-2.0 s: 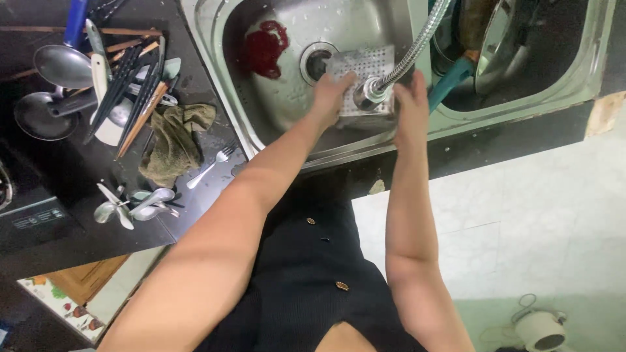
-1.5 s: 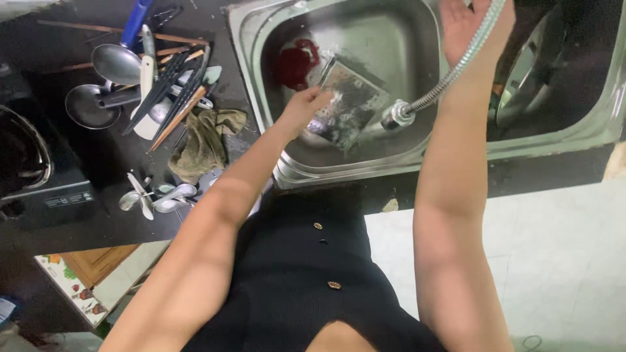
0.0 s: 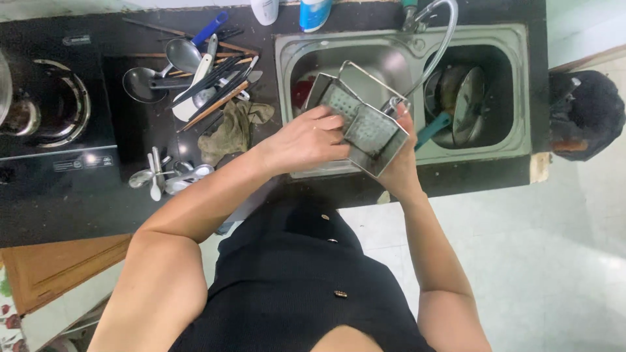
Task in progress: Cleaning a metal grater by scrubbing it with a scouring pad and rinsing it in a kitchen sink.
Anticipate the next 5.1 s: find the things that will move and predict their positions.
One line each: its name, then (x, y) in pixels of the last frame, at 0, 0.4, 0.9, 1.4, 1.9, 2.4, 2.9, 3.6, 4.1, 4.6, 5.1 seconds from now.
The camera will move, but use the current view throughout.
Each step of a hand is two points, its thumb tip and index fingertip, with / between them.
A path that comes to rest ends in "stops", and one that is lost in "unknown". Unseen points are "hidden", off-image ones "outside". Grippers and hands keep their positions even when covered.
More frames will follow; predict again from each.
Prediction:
perforated metal holder (grater): (358, 125) (396, 116) (420, 113) (459, 87) (528, 47) (551, 45) (517, 73) (410, 91) (407, 84) (392, 82) (385, 82)
left hand: (334, 156)/(336, 152) (332, 154)/(343, 134) (317, 147)/(323, 138) (314, 149)/(320, 142) (318, 145)/(322, 139) (316, 143)/(319, 135) (321, 148)/(325, 125) (351, 100)/(342, 54) (352, 91)/(347, 48) (319, 85)/(313, 47) (279, 144)/(278, 143)
right hand: (353, 160)/(401, 118) (391, 141)/(446, 121) (430, 134)/(480, 135) (464, 120)/(523, 110) (572, 106)/(572, 78) (555, 70)/outside (549, 72)/(604, 55) (456, 105)/(481, 97) (456, 154)/(469, 90) (437, 94)/(406, 80) (426, 98)/(406, 87)

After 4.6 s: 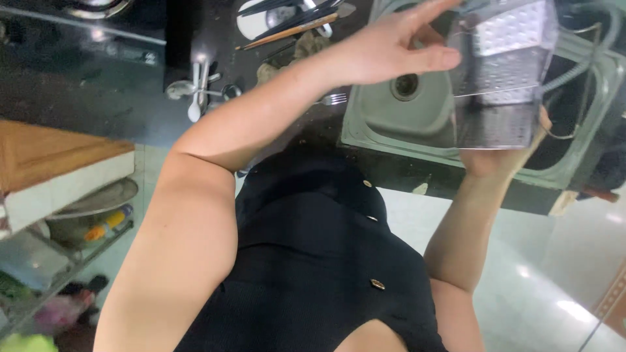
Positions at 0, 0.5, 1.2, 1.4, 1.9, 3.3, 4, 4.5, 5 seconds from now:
perforated metal holder (grater): (501, 76) (489, 72) (481, 89) (471, 102) (440, 133) (441, 142) (446, 146) (446, 157) (453, 155)
red scouring pad: (392, 49) (392, 49) (392, 49) (392, 49) (405, 60) (385, 112) (393, 115) (415, 113) (413, 119)
metal fork: (327, 100) (331, 95) (332, 87) (352, 81) hidden hidden (382, 102) (399, 90) (392, 112)
left hand: (446, 49)/(455, 1) (329, 93)/(326, 91) (320, 99)/(318, 96) (344, 82)/(345, 81) (387, 67)/(391, 61) (370, 92)/(370, 97) (376, 94)/(373, 94) (384, 89)/(389, 90) (388, 105)/(391, 108)
right hand: (547, 109)/(515, 80) (529, 107)/(508, 87) (516, 122)/(497, 99) (500, 132)/(484, 113) (466, 158)/(454, 143) (461, 163)/(444, 158) (466, 169)/(451, 160) (465, 182)/(448, 170) (471, 183)/(452, 169)

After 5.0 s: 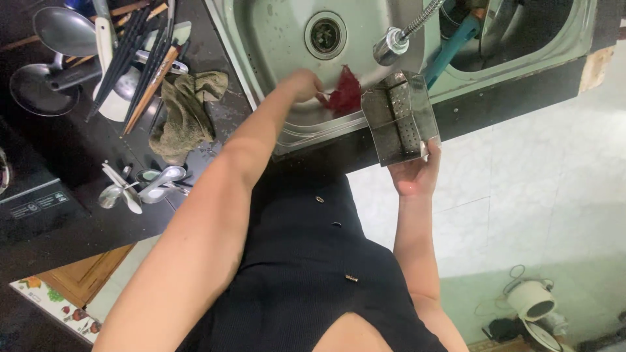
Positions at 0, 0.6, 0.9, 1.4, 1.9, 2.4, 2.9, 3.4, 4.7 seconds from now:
perforated metal holder (grater): (399, 118) (405, 119) (393, 129) (360, 140) (371, 140) (383, 128) (378, 123) (386, 111) (395, 110)
red scouring pad: (343, 95) (341, 118) (364, 174) (352, 163) (352, 146) (360, 187) (344, 150) (342, 126) (357, 165)
metal fork: (323, 96) (304, 113) (306, 151) hidden hidden hidden hidden hidden hidden
left hand: (315, 93)/(320, 92) (288, 117)/(300, 114) (281, 156)/(297, 148) (326, 164)/(325, 156) (315, 159)/(315, 145) (314, 190)/(313, 181) (313, 161)/(306, 157) (324, 154)/(321, 150) (310, 171)/(307, 160)
right hand: (433, 141)/(410, 129) (437, 143)/(411, 128) (419, 146)/(393, 127) (398, 153)/(373, 144) (412, 164)/(385, 142) (433, 163)/(399, 127) (427, 151)/(392, 128) (431, 152)/(401, 113) (456, 137)/(414, 119)

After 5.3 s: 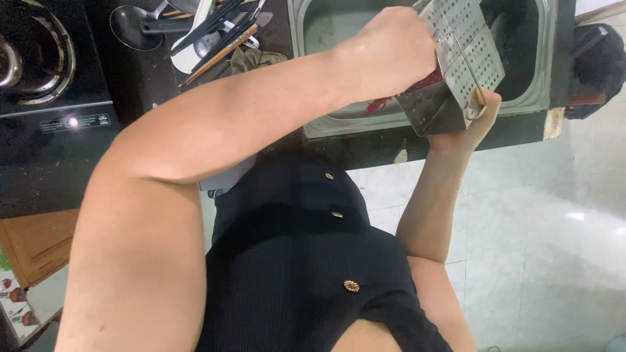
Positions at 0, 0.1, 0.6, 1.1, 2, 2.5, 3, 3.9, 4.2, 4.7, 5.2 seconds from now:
perforated metal holder (grater): (452, 66) (455, 61) (450, 57) (452, 57) (449, 58) (458, 55) (454, 56) (433, 62) (428, 57) (401, 55) (403, 49)
red scouring pad: (419, 82) (435, 50) (436, 22) (438, 43) (431, 19) (454, 25) (459, 9) (405, 58) (393, 52) (368, 59) (365, 42)
metal fork: hidden hidden hidden hidden hidden hidden hidden (391, 43) (368, 39) (354, 49) (329, 49)
left hand: (404, 66)/(400, 68) (394, 70)/(388, 72) (399, 60)/(395, 64) (386, 65)/(386, 55) (396, 62)/(394, 64) (405, 57)/(403, 62) (414, 43)/(414, 42) (370, 46)/(374, 51) (355, 42)/(361, 37) (332, 57)/(337, 57) (313, 52)/(325, 57)
right hand: (489, 88)/(475, 57) (497, 85)/(477, 58) (491, 78)/(469, 44) (496, 78)/(472, 62) (487, 77)/(461, 48) (505, 77)/(481, 60) (497, 74)/(469, 51) (474, 77)/(451, 51) (469, 71)/(447, 50) (444, 62)/(424, 45) (437, 65)/(417, 51)

